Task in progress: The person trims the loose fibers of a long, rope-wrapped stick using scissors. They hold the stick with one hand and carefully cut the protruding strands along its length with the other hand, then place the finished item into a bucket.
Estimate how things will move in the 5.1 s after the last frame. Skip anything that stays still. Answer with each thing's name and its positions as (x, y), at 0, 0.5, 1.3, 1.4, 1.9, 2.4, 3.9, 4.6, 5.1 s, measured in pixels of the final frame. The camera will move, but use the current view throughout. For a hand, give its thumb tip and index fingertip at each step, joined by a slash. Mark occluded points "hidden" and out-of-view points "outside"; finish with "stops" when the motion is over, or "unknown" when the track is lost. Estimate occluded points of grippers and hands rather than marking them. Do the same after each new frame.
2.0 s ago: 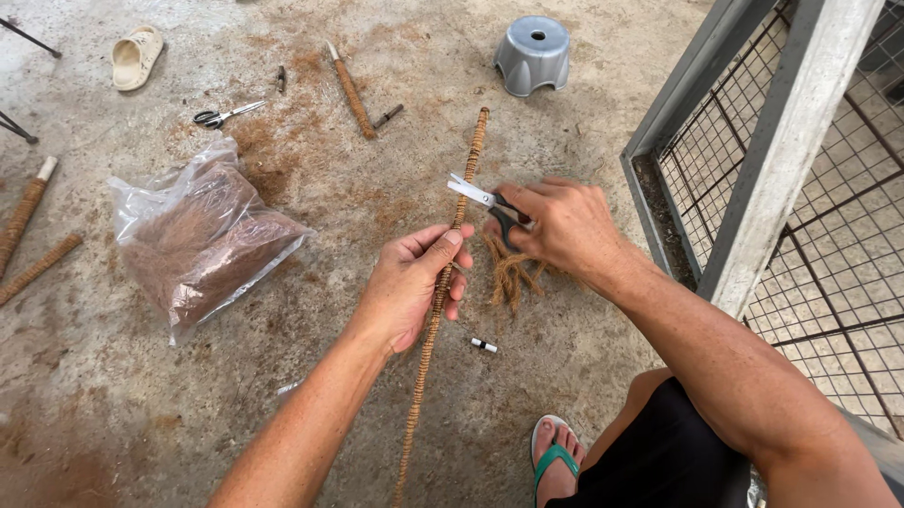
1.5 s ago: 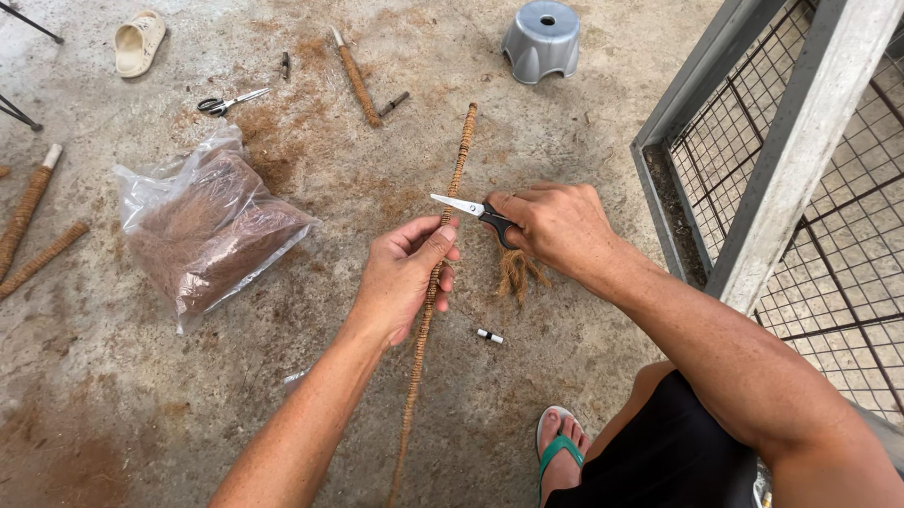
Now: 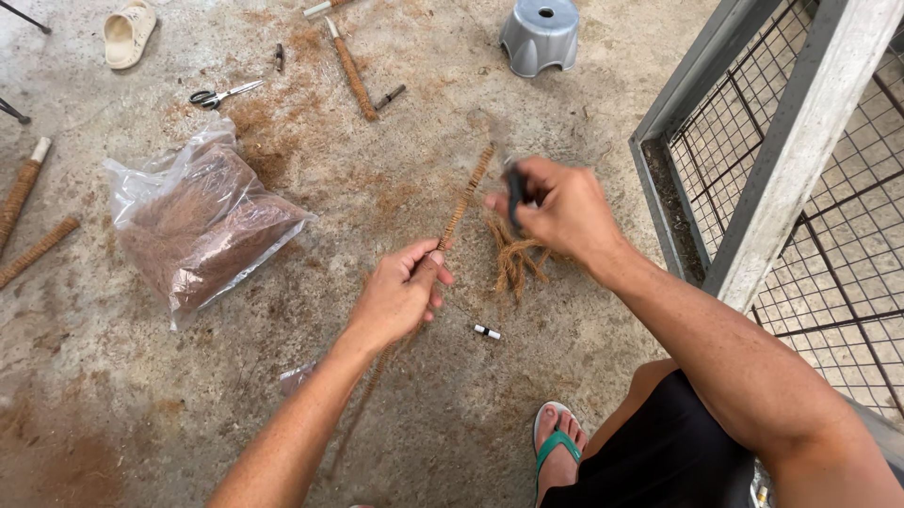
long thin rope-wrapped stick: (417, 299) (432, 291) (414, 328) (413, 325) (411, 328) (404, 330) (371, 277) (317, 283) (298, 276)
black-handled scissors: (513, 181) (542, 150) (493, 204) (483, 204) (493, 181) (507, 167) (508, 184) (510, 192) (507, 196)
left hand: (439, 261)/(451, 250) (466, 274)/(461, 242) (438, 223)/(445, 203) (435, 218)/(442, 198) (446, 220)/(446, 197) (455, 226)/(455, 203) (433, 230)/(434, 203) (418, 228)/(420, 201) (414, 228)/(418, 204)
right hand: (494, 201)/(510, 188) (503, 181)/(514, 164) (488, 235)/(495, 187) (490, 235)/(490, 189) (498, 209)/(505, 164) (494, 198)/(509, 154) (494, 226)/(513, 175) (503, 223)/(509, 187) (499, 240)/(513, 197)

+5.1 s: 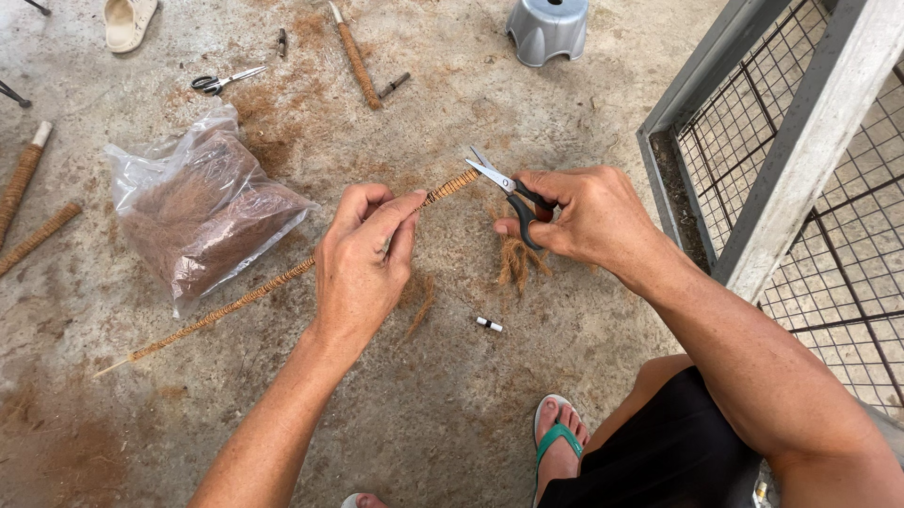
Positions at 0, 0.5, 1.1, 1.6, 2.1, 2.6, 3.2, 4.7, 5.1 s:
long thin rope-wrapped stick: (299, 268) (297, 267) (426, 311) (451, 312) (446, 310) (450, 310) (436, 298) (318, 197) (376, 154)
black-handled scissors: (511, 188) (515, 186) (506, 172) (506, 171) (509, 172) (502, 174) (503, 185) (443, 258) (431, 194)
left hand: (417, 220)/(421, 195) (415, 219)/(420, 195) (454, 225)/(450, 183) (473, 232)/(465, 191) (464, 225)/(458, 190) (463, 226)/(459, 193) (441, 208)/(440, 175) (211, 107)/(193, 93) (379, 178)/(379, 167)
right hand: (503, 232)/(517, 188) (507, 221)/(515, 184) (511, 200)/(513, 134) (504, 194)/(513, 143) (496, 209)/(510, 151) (497, 202)/(507, 160) (489, 209)/(498, 178) (435, 296)/(430, 271) (412, 234)/(414, 218)

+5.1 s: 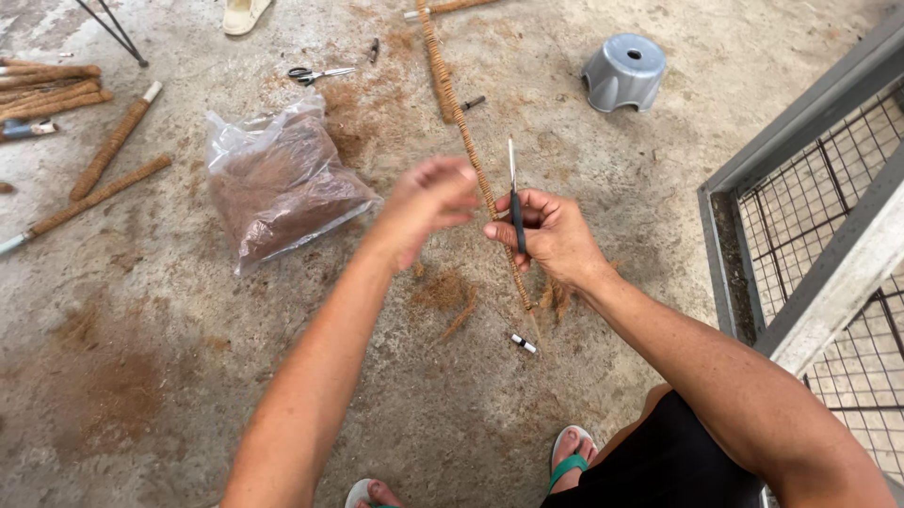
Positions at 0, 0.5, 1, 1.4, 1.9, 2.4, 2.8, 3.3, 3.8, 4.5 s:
long thin rope-wrapped stick: (472, 152) (470, 144) (391, 199) (347, 197) (175, 243) outside outside hidden outside outside
black-handled scissors: (514, 198) (503, 183) (462, 243) (438, 279) (393, 262) (417, 274) (409, 282) (417, 282) (417, 294) (406, 306)
left hand: (471, 174)/(469, 166) (471, 169)/(460, 145) (551, 399)/(553, 385) (339, 202)/(309, 202) (187, 223)/(199, 218) outside unknown
right hand: (490, 230)/(492, 217) (478, 213)/(481, 197) (467, 296)/(466, 286) (426, 300)/(428, 287) (384, 293)/(383, 270) (418, 306)/(415, 284) (413, 310)/(410, 288) (424, 309)/(425, 289) (426, 321)/(420, 292) (413, 337)/(425, 307)

